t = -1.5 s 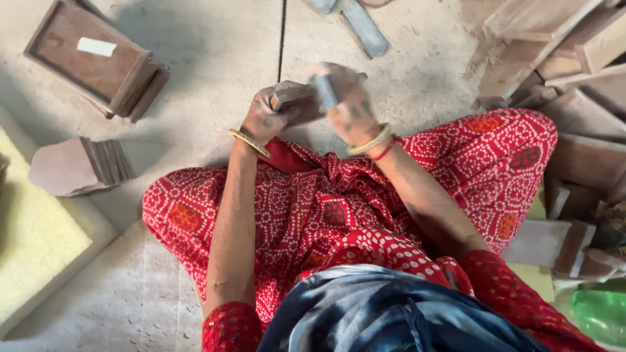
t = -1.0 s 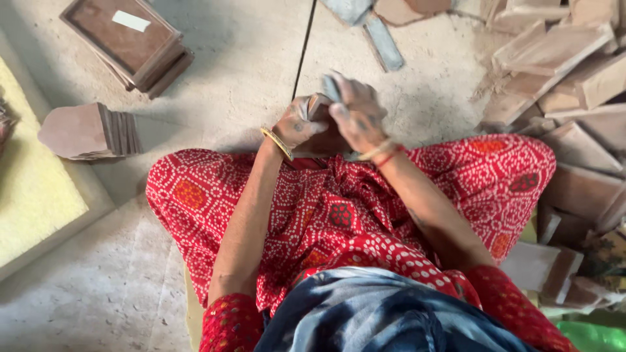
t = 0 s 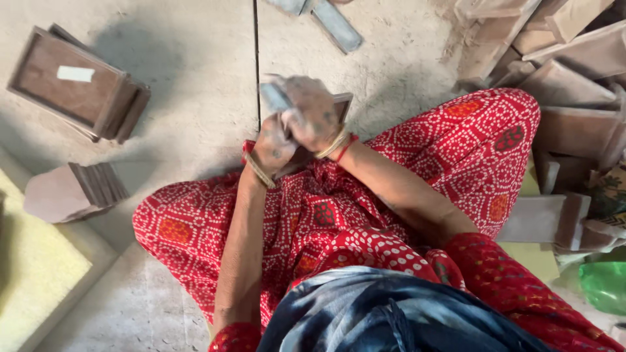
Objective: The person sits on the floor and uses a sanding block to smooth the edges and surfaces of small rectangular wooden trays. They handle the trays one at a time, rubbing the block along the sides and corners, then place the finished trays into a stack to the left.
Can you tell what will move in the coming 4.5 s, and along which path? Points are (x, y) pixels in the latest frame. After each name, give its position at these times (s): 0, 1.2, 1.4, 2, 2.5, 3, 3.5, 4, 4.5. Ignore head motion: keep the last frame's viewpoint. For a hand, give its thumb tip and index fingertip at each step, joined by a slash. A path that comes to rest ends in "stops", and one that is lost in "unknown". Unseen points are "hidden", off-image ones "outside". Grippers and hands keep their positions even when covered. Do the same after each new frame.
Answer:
rectangular wooden tray with white label: (318, 132) (331, 102) (352, 91) (348, 92) (350, 85) (320, 118) (302, 128) (307, 108) (313, 112)
blue-grey sanding block: (276, 99) (328, 75) (290, 121) (345, 67) (383, 41) (364, 96) (324, 156) (331, 69) (278, 90)
left hand: (309, 140)/(307, 124) (330, 119)/(340, 101) (334, 117)/(338, 107) (336, 109)/(345, 97) (339, 99)/(345, 88) (295, 137)/(300, 101) (277, 127)/(280, 99) (293, 119)/(293, 99) (301, 124)/(301, 115)
right hand: (285, 109)/(281, 85) (325, 88)/(326, 66) (296, 122)/(296, 89) (336, 86)/(337, 43) (399, 31)/(378, 26) (355, 112)/(355, 82) (321, 162)/(319, 136) (336, 75)/(342, 52) (282, 83)/(290, 82)

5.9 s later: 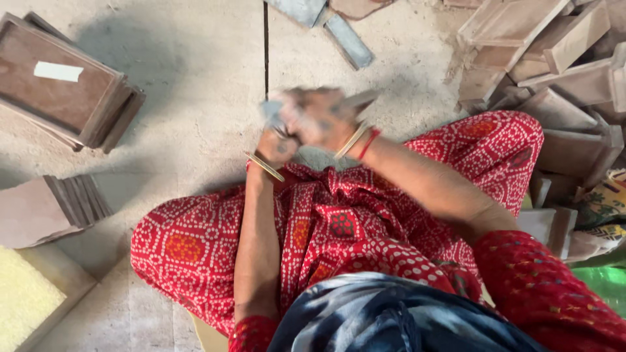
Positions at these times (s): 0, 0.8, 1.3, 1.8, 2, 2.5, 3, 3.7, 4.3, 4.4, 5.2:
rectangular wooden tray with white label: (337, 110) (322, 105) (319, 122) (332, 123) (331, 123) (339, 123) (332, 124) (330, 134) (315, 117) (311, 116) (324, 129)
blue-grey sanding block: (273, 112) (376, 66) hidden hidden hidden hidden (348, 99) (310, 98) (365, 79) (332, 73) (278, 79)
left hand: (300, 139)/(302, 126) (305, 115)/(299, 98) (317, 122)/(311, 114) (322, 128)/(324, 118) (321, 128)/(323, 119) (326, 133)/(330, 115) (328, 126)/(327, 118) (343, 126)/(341, 110) (308, 113)/(306, 102) (313, 108)/(286, 112) (326, 110)/(320, 81)
right hand: (278, 129)/(277, 99) (376, 57)/(375, 68) (314, 73)/(322, 74) (371, 81)/(373, 85) (367, 88)/(364, 90) (373, 87)/(378, 78) (373, 111)/(372, 101) (336, 121)/(324, 107) (385, 100)/(378, 83) (357, 101)/(348, 85) (323, 96)/(298, 88)

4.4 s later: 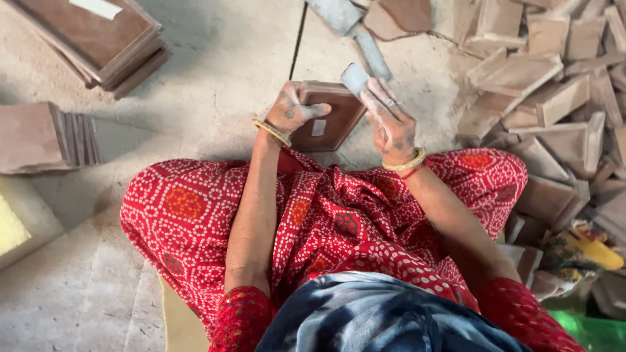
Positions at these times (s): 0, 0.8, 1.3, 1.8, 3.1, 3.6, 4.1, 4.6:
rectangular wooden tray with white label: (326, 116) (332, 133) (328, 134) (341, 102) (351, 123) (350, 118) (320, 125) (327, 129)
blue-grey sanding block: (357, 80) (306, 73) (304, 79) (374, 78) (295, 101) (289, 96) (365, 87) (283, 89)
left hand: (330, 109)/(304, 107) (339, 116)/(338, 89) (326, 120)/(317, 103) (333, 127)/(337, 97) (320, 136)/(326, 134) (318, 130)/(321, 120) (307, 112)/(280, 107) (304, 124)/(309, 96)
right hand: (373, 111)/(369, 94) (343, 100)/(323, 86) (334, 100)/(325, 89) (370, 89)/(366, 75) (326, 123)/(320, 109) (316, 118)/(311, 105) (379, 114)/(379, 99) (307, 115)/(298, 100)

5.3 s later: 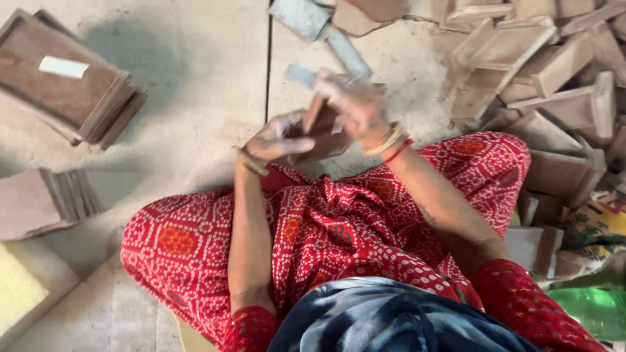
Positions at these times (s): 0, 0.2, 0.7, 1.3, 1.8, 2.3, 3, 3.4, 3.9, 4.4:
rectangular wooden tray with white label: (325, 122) (311, 141) (320, 133) (327, 132) (298, 115) (304, 116) (295, 145) (302, 149) (297, 145) (303, 148)
blue-grey sanding block: (303, 76) (264, 102) (281, 107) (396, 95) (334, 117) (285, 130) (346, 119) (311, 122) (300, 109) (319, 128)
left hand: (306, 149)/(315, 130) (309, 134)/(309, 112) (311, 147)/(321, 119) (321, 135)/(328, 116) (234, 98)/(282, 91) (248, 102)/(280, 84) (267, 98)/(262, 96) (272, 99)/(277, 106) (271, 102)/(275, 107) (274, 102)/(280, 111)
right hand: (328, 110)/(314, 88) (294, 119)/(281, 113) (310, 119)/(299, 106) (418, 106)/(412, 96) (349, 135)/(345, 122) (297, 155)/(292, 132) (348, 124)/(354, 109) (313, 132)/(310, 127) (303, 117)/(301, 116) (318, 118)/(317, 118)

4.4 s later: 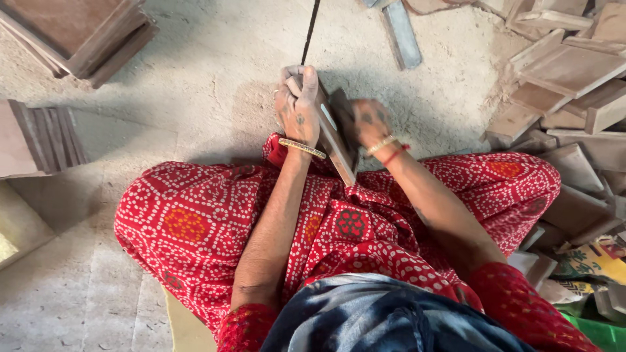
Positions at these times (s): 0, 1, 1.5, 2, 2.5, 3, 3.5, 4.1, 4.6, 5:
rectangular wooden tray with white label: (328, 127) (328, 116) (304, 81) (325, 85) (322, 99) (329, 108) (318, 110) (313, 92) (329, 118) (324, 120)
blue-grey sanding block: (340, 104) (354, 120) (346, 85) (345, 70) (348, 89) (355, 97) (358, 109) (366, 106) (343, 105) (345, 117)
left hand: (309, 68)/(310, 79) (307, 54)/(308, 65) (294, 54)/(269, 55) (336, 59)/(315, 29) (329, 81)/(316, 47) (334, 85)/(321, 53) (307, 72)/(302, 61) (301, 54)/(278, 46) (336, 78)/(297, 56) (324, 85)/(301, 65)
right hand: (342, 93)/(341, 91) (361, 130)/(364, 128) (336, 92)/(339, 74) (342, 74)/(340, 77) (343, 83)/(338, 78) (347, 97)/(347, 97) (352, 113)/(355, 122) (358, 111)/(367, 124) (341, 107)/(340, 105) (344, 126)/(339, 118)

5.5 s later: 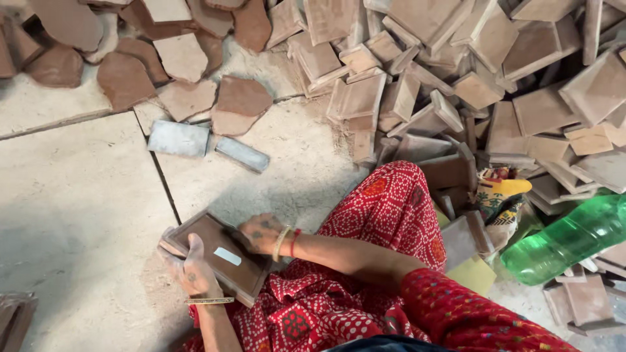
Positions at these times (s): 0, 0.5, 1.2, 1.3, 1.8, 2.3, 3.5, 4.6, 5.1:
rectangular wooden tray with white label: (220, 257) (218, 252) (226, 239) (226, 238) (230, 234) (234, 230) (186, 230) (205, 237) (203, 238)
blue-grey sanding block: (235, 233) (230, 230) (247, 202) (249, 179) (277, 193) (246, 171) (288, 175) (251, 184) (263, 201)
left hand: (193, 234)/(174, 228) (193, 233)/(173, 229) (199, 217)/(179, 214) (198, 217)/(179, 212) (205, 213)/(179, 211) (211, 208)/(184, 209) (171, 236)/(158, 227) (209, 227)/(161, 209) (206, 233)/(165, 213)
right hand: (247, 240)/(235, 229) (239, 231)/(229, 224) (248, 204)/(240, 194) (242, 190)/(241, 185) (265, 204)/(253, 197) (245, 190)/(226, 181) (268, 195)/(273, 190) (246, 204)/(242, 200) (248, 209)/(238, 208)

